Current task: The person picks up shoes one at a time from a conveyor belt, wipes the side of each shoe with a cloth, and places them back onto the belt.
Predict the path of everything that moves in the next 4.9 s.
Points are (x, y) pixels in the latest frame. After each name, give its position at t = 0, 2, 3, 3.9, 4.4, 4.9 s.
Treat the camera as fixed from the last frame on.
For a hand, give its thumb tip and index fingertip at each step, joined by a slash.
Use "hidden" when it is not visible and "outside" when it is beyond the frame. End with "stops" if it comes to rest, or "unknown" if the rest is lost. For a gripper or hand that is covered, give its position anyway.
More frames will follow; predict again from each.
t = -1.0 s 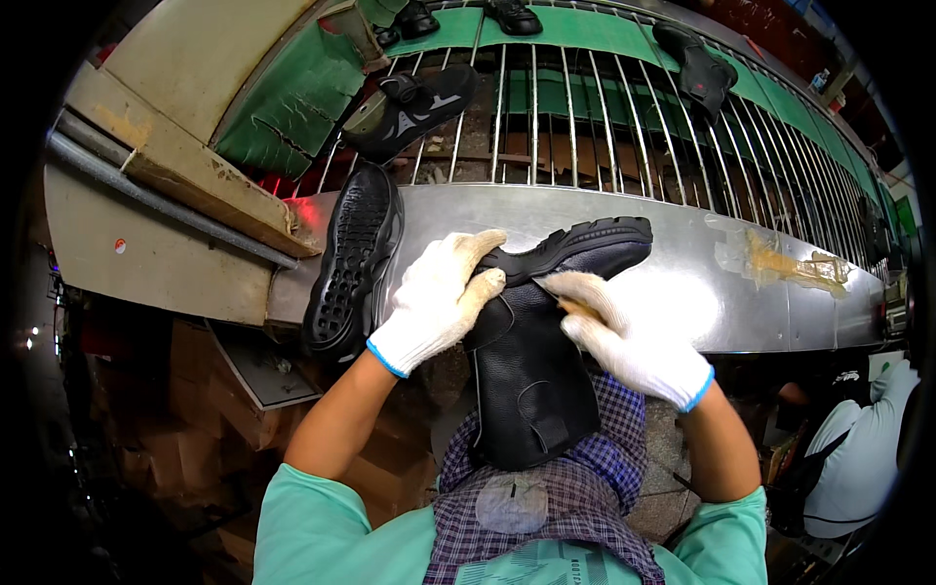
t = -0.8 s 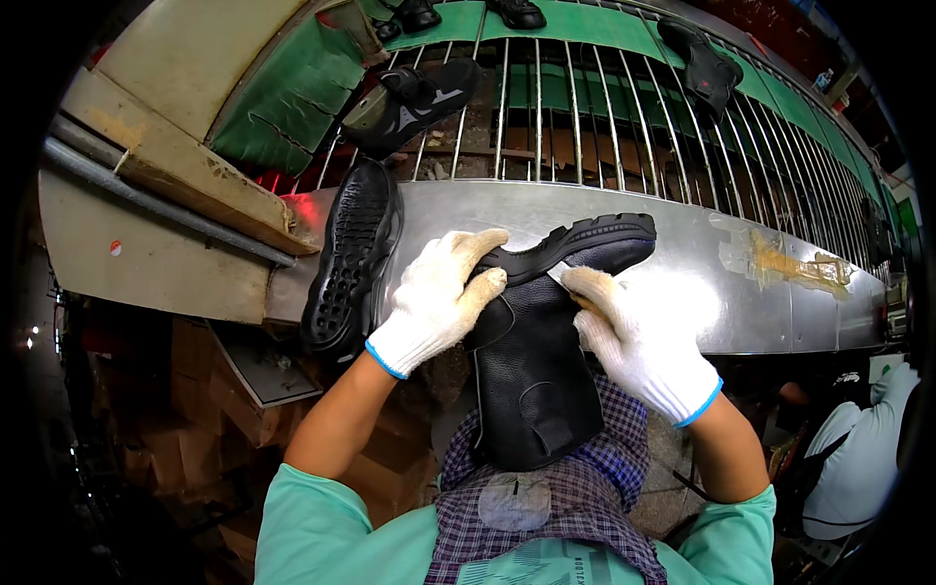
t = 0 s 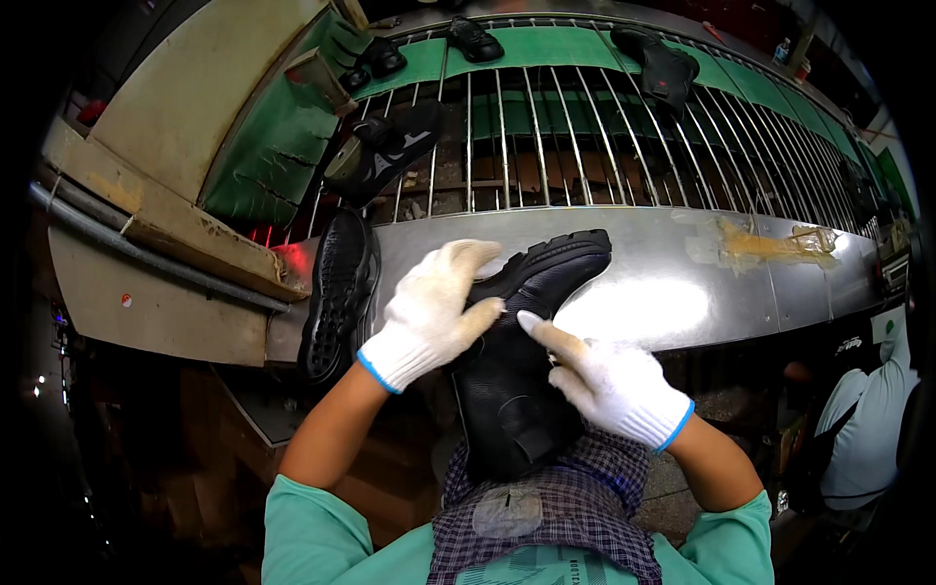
black leather work boot: (512, 348) (462, 339) (537, 334) (508, 349) (531, 319) (505, 417)
wooden-handled knife: (556, 355) (722, 278) stops
left hand: (496, 306)/(490, 248) (440, 315)/(442, 323) (583, 395)/(606, 342) (557, 394)/(577, 357) (568, 389)/(602, 344) (550, 484)/(567, 459)
right hand: (558, 375)/(535, 314) (561, 322)/(569, 253) (686, 400)/(685, 324) (659, 409)/(653, 391) (650, 411)/(662, 404) (603, 451)/(586, 399)

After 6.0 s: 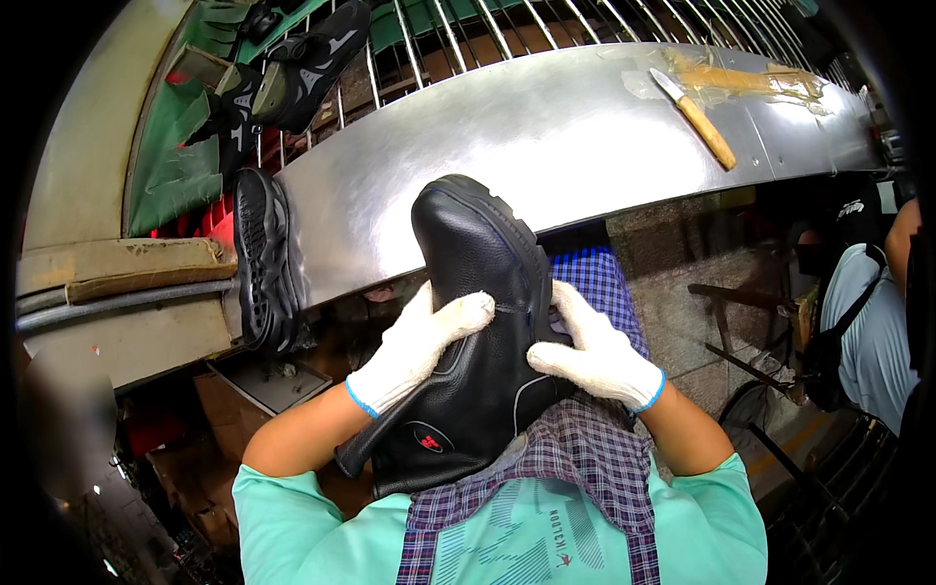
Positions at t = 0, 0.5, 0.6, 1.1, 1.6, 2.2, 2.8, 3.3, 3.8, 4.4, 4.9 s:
black leather work boot: (475, 351) (480, 348) (477, 345) (489, 341) outside outside stops
black and gray sneaker upper on a last: (310, 67) (310, 67) (310, 67) (310, 67) (310, 67) (334, 53) (356, 127) (420, 276) (437, 287) (579, 281) (630, 289)
left hand: (486, 299)/(487, 271) (478, 298)/(482, 268) (469, 298)/(480, 269) (466, 297)/(461, 267) (368, 220)/(362, 199) (315, 88)/(304, 87) (308, 176)/(348, 165) (383, 336)/(434, 305) (400, 355)/(440, 314) (586, 421)/(608, 406) (267, 197)/(239, 175)
right hand: (529, 348)/(532, 280) (532, 292)/(518, 256) (548, 282)/(524, 259) (498, 327)/(486, 261) (648, 17)/(633, 18) (562, 171)/(562, 157) (559, 152)/(563, 140) (545, 262)/(539, 243) (517, 257)/(507, 225) (601, 266)/(541, 261) (647, 271)/(566, 260)

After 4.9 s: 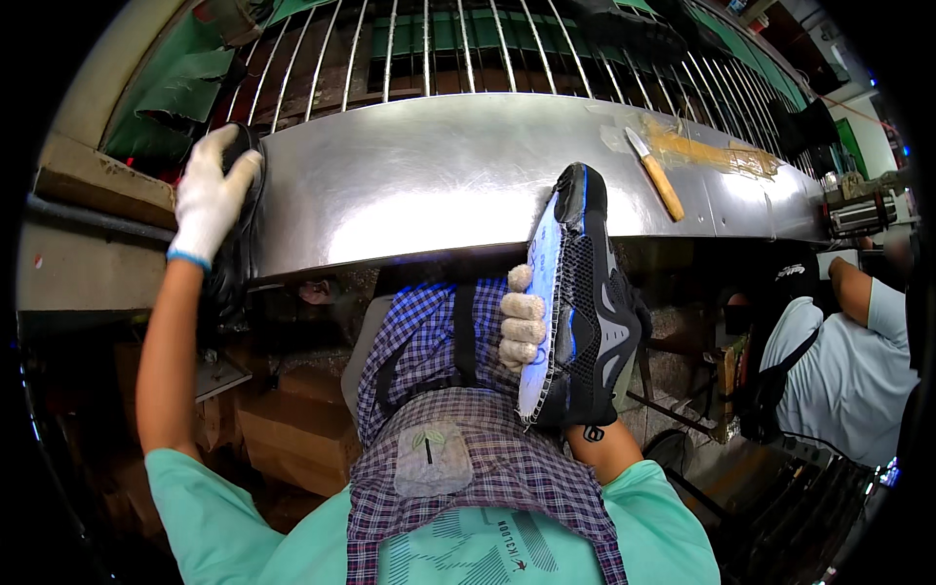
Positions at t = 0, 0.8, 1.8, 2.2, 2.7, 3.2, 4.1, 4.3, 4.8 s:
black and gray sneaker upper on a last: (585, 300) (585, 305) (549, 361) (539, 363) (555, 363) (586, 368) (598, 367) stops
black rubber shoe sole: (238, 234) (324, 230) (464, 347) (452, 353) (456, 359) (532, 309) (566, 299) (523, 338) (554, 312)
left hand: (251, 157)/(230, 127) (280, 118)/(300, 114) (525, 267)/(551, 230) (523, 268)/(543, 234) (548, 272)/(568, 244) (538, 332)/(561, 243) (573, 300)/(595, 241) (589, 264)/(623, 232) (548, 326)/(578, 261)
right hand: (597, 292)/(528, 271) (588, 284)/(524, 280) (595, 357)/(537, 323) (583, 355)/(527, 321) (596, 349)/(546, 318) (615, 363)/(561, 348) (603, 365)/(564, 352) stops

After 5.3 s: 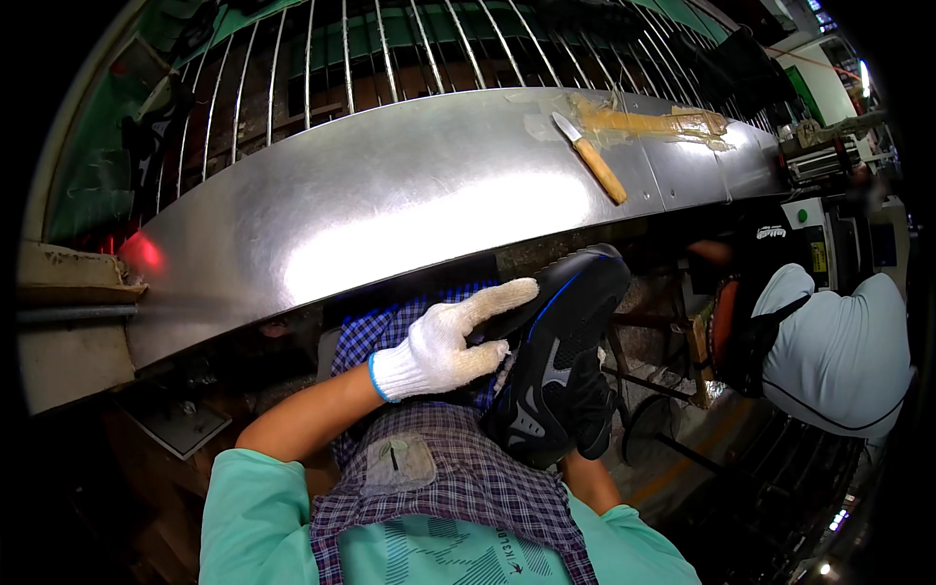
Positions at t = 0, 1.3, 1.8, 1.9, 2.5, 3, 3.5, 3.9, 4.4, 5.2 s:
black and gray sneaker upper on a last: (563, 363) (563, 345) (517, 335) (505, 329) (392, 377) (378, 360) (379, 364) (384, 365) (386, 381) (379, 381)
black rubber shoe sole: (505, 329) (496, 330) (443, 356) (426, 354) (461, 336) (470, 359) (476, 369) (482, 363) (473, 346) (455, 352)
left hand: (496, 351)/(520, 284) (486, 337)/(499, 276) (460, 293)/(479, 205) (437, 306)/(435, 188) (377, 305)/(370, 244) (377, 313)/(370, 248) (378, 314)/(371, 249) (376, 295)/(369, 234) (388, 246)/(391, 238) (400, 255)/(383, 252)
right hand: (547, 365)/(518, 351) (552, 345)/(515, 333) (540, 321)/(496, 310) (533, 313)/(490, 298) (484, 388)/(481, 321) (437, 282)/(419, 230) (382, 246)/(356, 205) (376, 239)/(360, 188) (463, 348)/(440, 246) (443, 358)/(429, 261)

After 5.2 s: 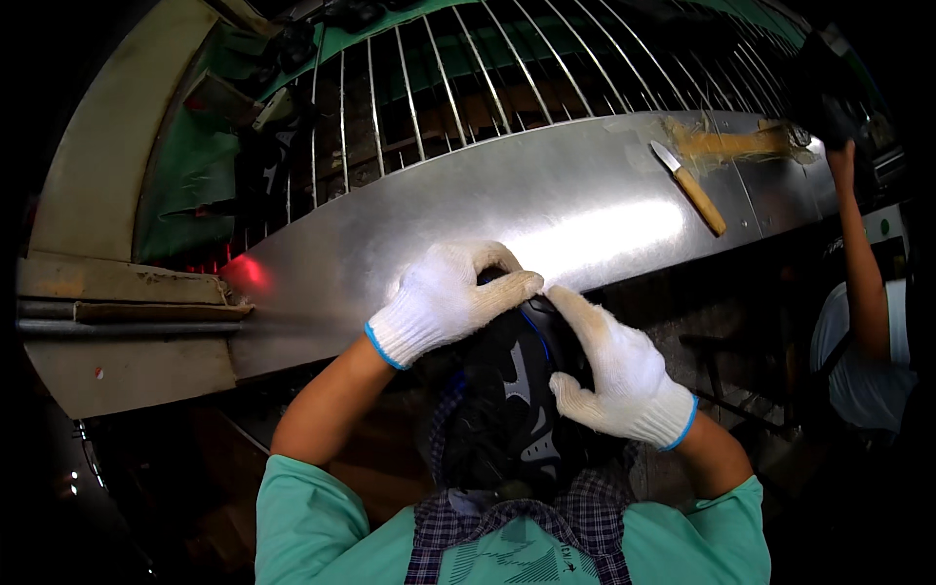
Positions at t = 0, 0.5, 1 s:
black and gray sneaker upper on a last: (505, 395) (498, 390) (534, 417)
black rubber shoe sole: (573, 373) (565, 378) (621, 406)
left hand: (528, 285)/(510, 280) (436, 249)/(469, 247) (467, 276)/(508, 222)
right hand: (562, 377)/(555, 293) (574, 403)/(553, 355) (572, 317)/(543, 277)

